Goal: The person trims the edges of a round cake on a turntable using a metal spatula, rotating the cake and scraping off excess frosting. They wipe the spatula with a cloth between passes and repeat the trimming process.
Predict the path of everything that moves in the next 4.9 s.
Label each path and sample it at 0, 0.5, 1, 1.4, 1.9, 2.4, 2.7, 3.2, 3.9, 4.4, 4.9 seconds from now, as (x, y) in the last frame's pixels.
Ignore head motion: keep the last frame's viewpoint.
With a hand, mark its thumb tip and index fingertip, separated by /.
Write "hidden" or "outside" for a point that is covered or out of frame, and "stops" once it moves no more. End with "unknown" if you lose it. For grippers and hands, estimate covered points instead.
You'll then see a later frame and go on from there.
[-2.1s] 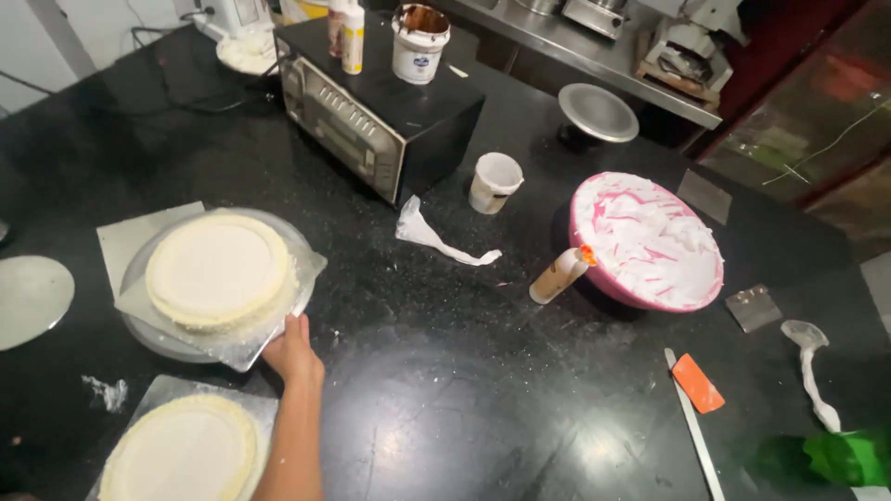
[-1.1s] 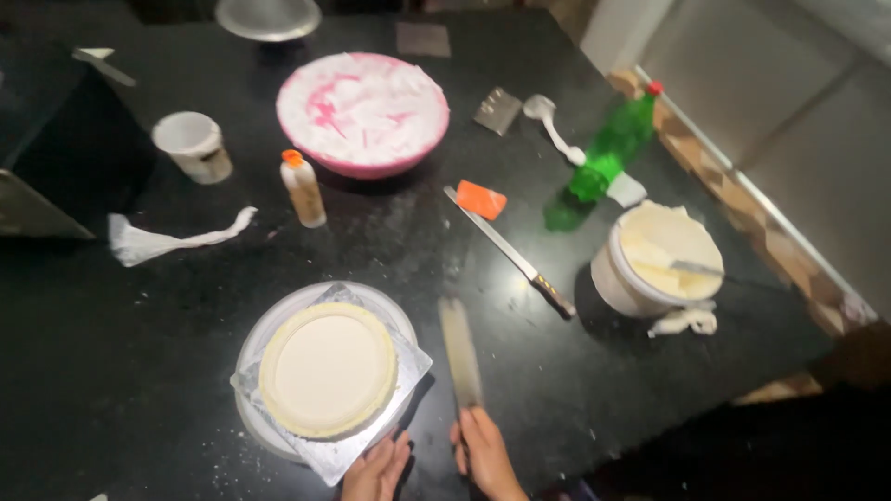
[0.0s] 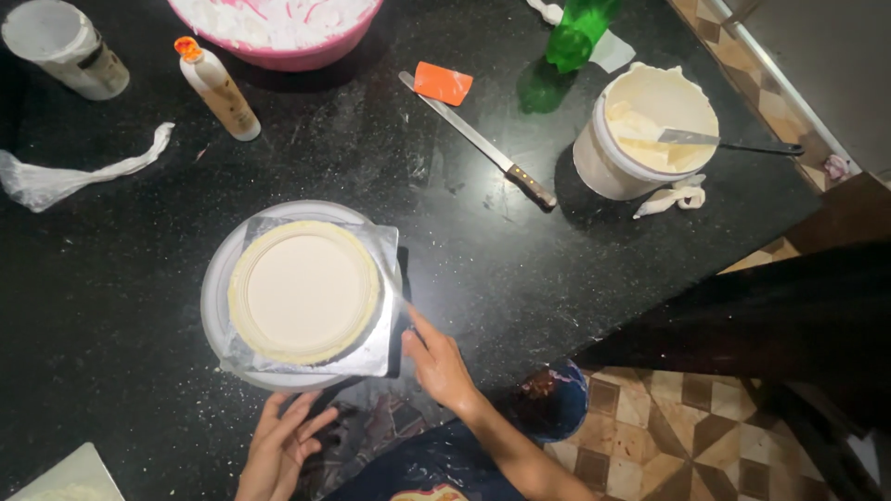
round cake on square silver board: (305, 292) (309, 282) (308, 281) (303, 277) (299, 277) (287, 280) (283, 281) (284, 289) (288, 300) (294, 295) (294, 295)
left hand: (300, 408)/(296, 387) (291, 405)/(290, 387) (290, 405)/(290, 391) (288, 404)/(291, 395) (284, 406)/(286, 397) (286, 407)/(291, 400) (281, 407)/(286, 399) (275, 404)/(289, 395) (279, 405)/(287, 394) (266, 404)/(284, 395) (273, 411)/(284, 393)
right hand: (406, 336)/(404, 303) (414, 338)/(412, 304) (416, 343)/(412, 310) (415, 345)/(413, 310) (415, 347)/(413, 312) (409, 349)/(407, 312) (406, 352)/(402, 316) (406, 354)/(403, 318) (412, 356)/(407, 320) (416, 356)/(411, 320) (419, 357)/(412, 321)

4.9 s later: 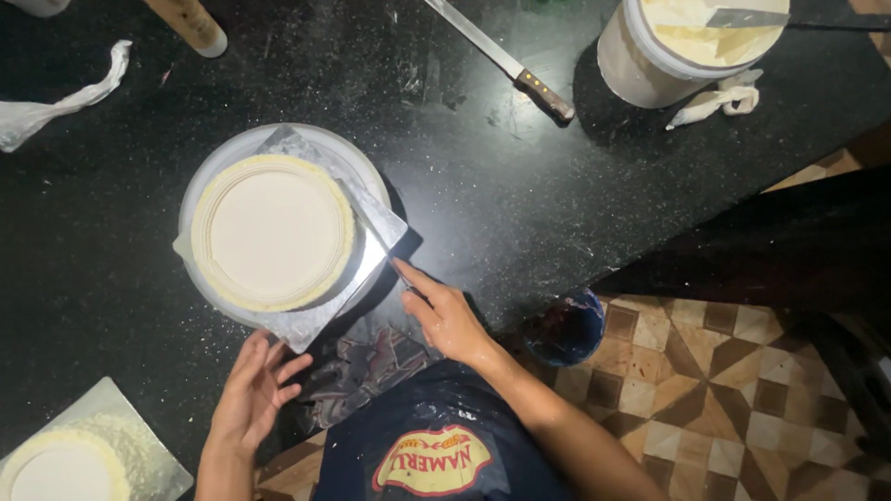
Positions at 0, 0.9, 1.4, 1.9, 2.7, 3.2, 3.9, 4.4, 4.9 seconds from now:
round cake on square silver board: (274, 232) (283, 229) (286, 226) (286, 223) (282, 215) (274, 214) (263, 225) (265, 232) (269, 238)
wide-bladed metal spatula knife: (376, 237) (389, 232) (389, 226) (383, 218) (379, 211) (372, 212) (362, 216) stops
left hand: (264, 350)/(277, 332) (283, 345)/(295, 334) (244, 340)/(254, 325) (262, 347)/(271, 342) (281, 348)/(287, 342) (283, 350)/(293, 342) (289, 354)/(295, 342) (280, 353)/(280, 337) (286, 356)/(291, 341)
right hand: (406, 296)/(398, 258) (415, 299)/(409, 260) (423, 293)/(418, 251) (420, 286)/(413, 245) (418, 276)/(411, 235) (415, 276)/(407, 236) (410, 279)/(402, 239) stops

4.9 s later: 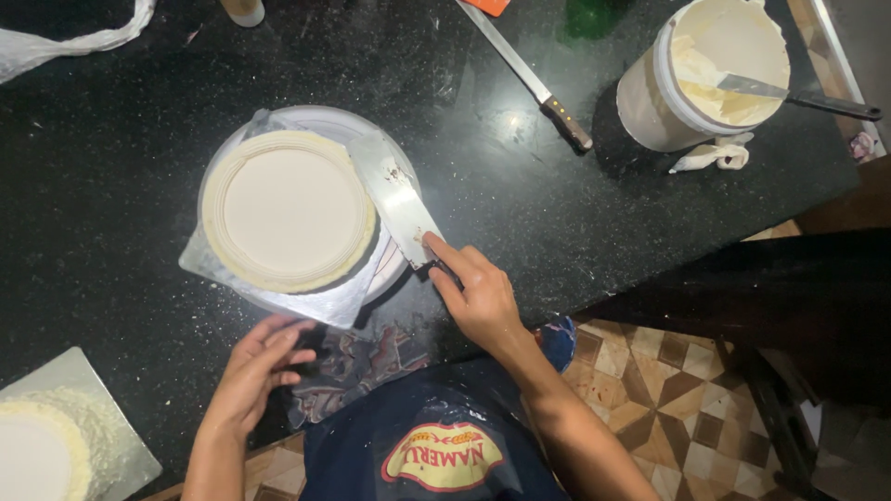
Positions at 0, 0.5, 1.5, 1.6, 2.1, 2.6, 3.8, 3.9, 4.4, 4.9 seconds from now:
round cake on square silver board: (290, 212) (297, 213) (309, 208) (310, 211) (315, 206) (315, 199) (309, 185) (309, 183) (305, 180) (301, 181)
wide-bladed metal spatula knife: (398, 206) (406, 204) (412, 202) (415, 200) (414, 201) (431, 191) (402, 222) (400, 222) (399, 229) (400, 233)
left hand: (291, 332)/(294, 319) (286, 330)/(286, 318) (289, 333)/(288, 312) (293, 335)/(288, 311) (291, 334)/(287, 312) (289, 334)/(287, 317) (299, 333)/(289, 308) (303, 335)/(298, 308) (305, 327)/(309, 309) (299, 324)/(298, 308)
right hand: (435, 273)/(433, 234) (438, 274)/(436, 235) (443, 273)/(444, 234) (444, 272)/(444, 234) (443, 273)/(445, 234) (452, 267)/(456, 230) (413, 288)/(412, 249) stops

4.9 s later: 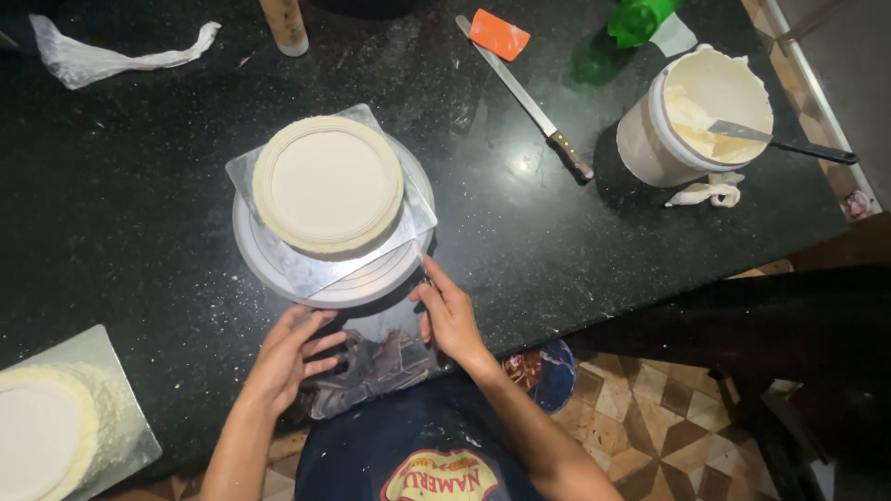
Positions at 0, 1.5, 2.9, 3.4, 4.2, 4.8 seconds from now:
round cake on square silver board: (329, 185) (317, 199) (336, 197) (339, 194) (340, 187) (337, 186)

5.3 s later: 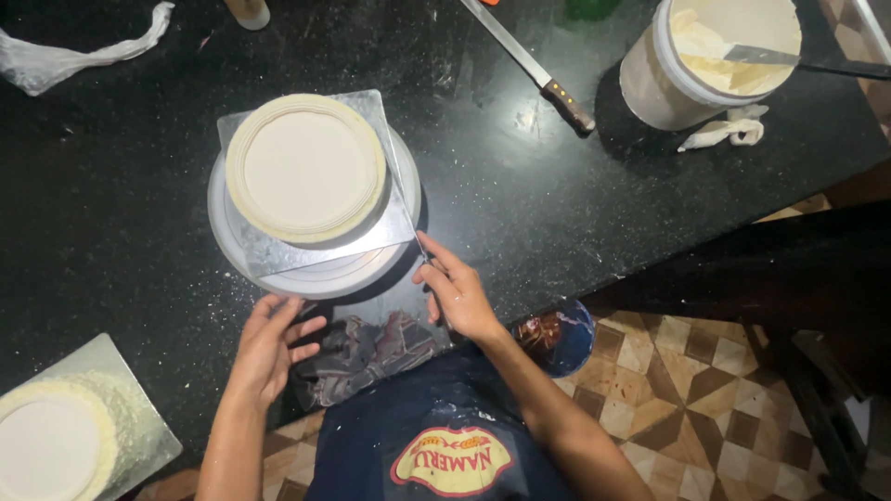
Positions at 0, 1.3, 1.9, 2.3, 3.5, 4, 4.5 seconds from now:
round cake on square silver board: (306, 170) (274, 182) (274, 182) (274, 182) (286, 169) (288, 171) (300, 175)
round gray cake turntable: (315, 202) (296, 208) (296, 208) (296, 208) (291, 201) (294, 203) (312, 205)
wide-bladed metal spatula knife: (408, 209) (493, 219) stops
dark gray patterned cloth: (369, 355) (390, 347) (378, 350) (409, 359) (393, 276) (398, 274) (332, 308)
left hand: (292, 300)/(293, 294) (362, 363)/(357, 353) (307, 365)/(303, 365) (326, 314)/(329, 301) (262, 270)/(251, 251) (271, 274)/(267, 260) (326, 302)/(337, 309)
right hand: (426, 271)/(420, 236) (441, 319)/(440, 276) (441, 353)/(441, 355) (429, 347)/(413, 325) (403, 290)/(391, 240) (402, 294)/(398, 242) (352, 342)/(327, 282)

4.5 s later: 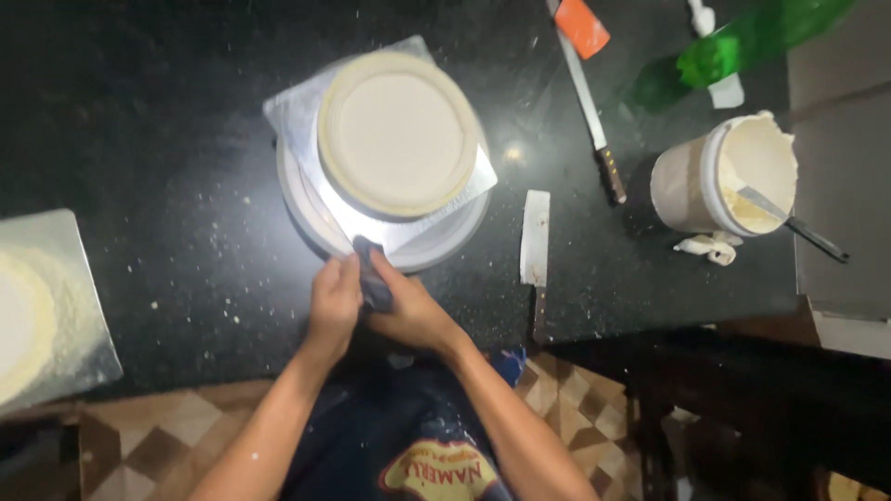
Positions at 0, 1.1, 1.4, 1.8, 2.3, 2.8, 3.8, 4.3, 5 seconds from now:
round cake on square silver board: (395, 136) (394, 141) (396, 151) (396, 152) (397, 160) (408, 160) (413, 152) (414, 152) (417, 138)
dark gray patterned cloth: (373, 276) (421, 268) (386, 293) (418, 281) (454, 278) (389, 286) (463, 282) (423, 287) (401, 307)
left hand: (355, 264)/(358, 274) (317, 233)/(346, 225) (336, 246)/(364, 248) (384, 261)/(389, 253) (319, 244)/(348, 237) (348, 261)/(366, 264) (314, 240)/(337, 240) (341, 243)/(362, 235) (343, 247)/(381, 239)
right hand: (380, 316)/(379, 249) (414, 299)/(431, 242) (390, 329)/(382, 267) (415, 320)/(423, 256) (448, 297)/(469, 247) (393, 319)/(396, 262) (451, 299)/(472, 249) (411, 302)/(430, 249) (407, 299)/(421, 244)

